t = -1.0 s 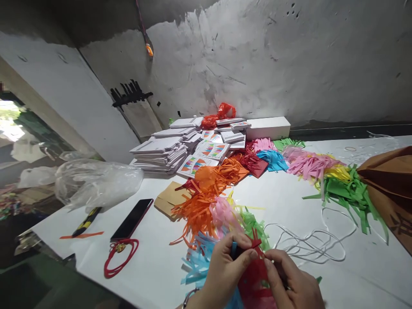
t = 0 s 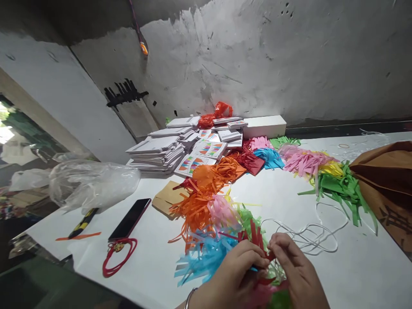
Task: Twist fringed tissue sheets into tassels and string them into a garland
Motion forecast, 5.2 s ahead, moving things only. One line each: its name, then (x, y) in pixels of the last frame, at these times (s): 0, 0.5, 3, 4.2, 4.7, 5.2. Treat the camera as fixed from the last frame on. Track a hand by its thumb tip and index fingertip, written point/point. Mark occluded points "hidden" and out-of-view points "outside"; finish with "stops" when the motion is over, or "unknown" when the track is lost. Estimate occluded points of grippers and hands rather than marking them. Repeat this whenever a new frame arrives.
red tissue tassel: (259, 249) (263, 268) hidden hidden hidden (253, 243)
blue tissue tassel: (211, 251) (211, 251) (249, 268) (249, 268) (252, 268) (254, 279)
left hand: (264, 272)/(271, 272) (261, 261)/(273, 262) (256, 257)/(258, 251) (254, 256)/(256, 248) (255, 259)/(257, 252) (257, 272)/(265, 270)

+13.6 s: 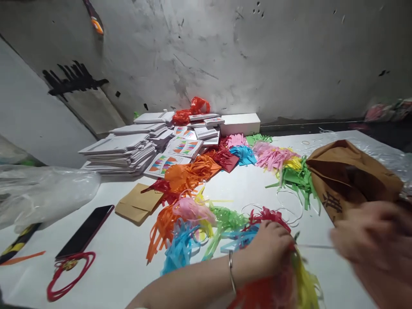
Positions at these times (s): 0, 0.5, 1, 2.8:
red tissue tassel: (269, 220) (272, 192) (275, 171) (275, 171)
blue tissue tassel: (248, 236) (264, 206) (276, 183) (276, 183)
orange tissue tassel: (264, 290) (277, 183) (289, 199) (289, 199)
light green tissue tassel: (224, 223) (224, 223) (235, 223) (239, 280)
left hand: (294, 257)/(296, 252) (301, 168)/(298, 160) (231, 220)/(237, 226) (230, 272)/(240, 265)

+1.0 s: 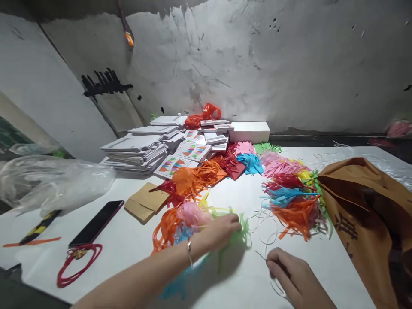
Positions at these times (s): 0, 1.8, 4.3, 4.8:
light green tissue tassel: (237, 233) (237, 298) hidden hidden
yellow tissue tassel: (205, 204) (205, 204) (224, 273) (222, 261)
left hand: (233, 231)/(238, 237) (227, 288)/(239, 282) (233, 258)/(234, 258) (230, 264)/(238, 261)
right hand: (269, 259)/(271, 275) (238, 274)/(238, 270) unknown

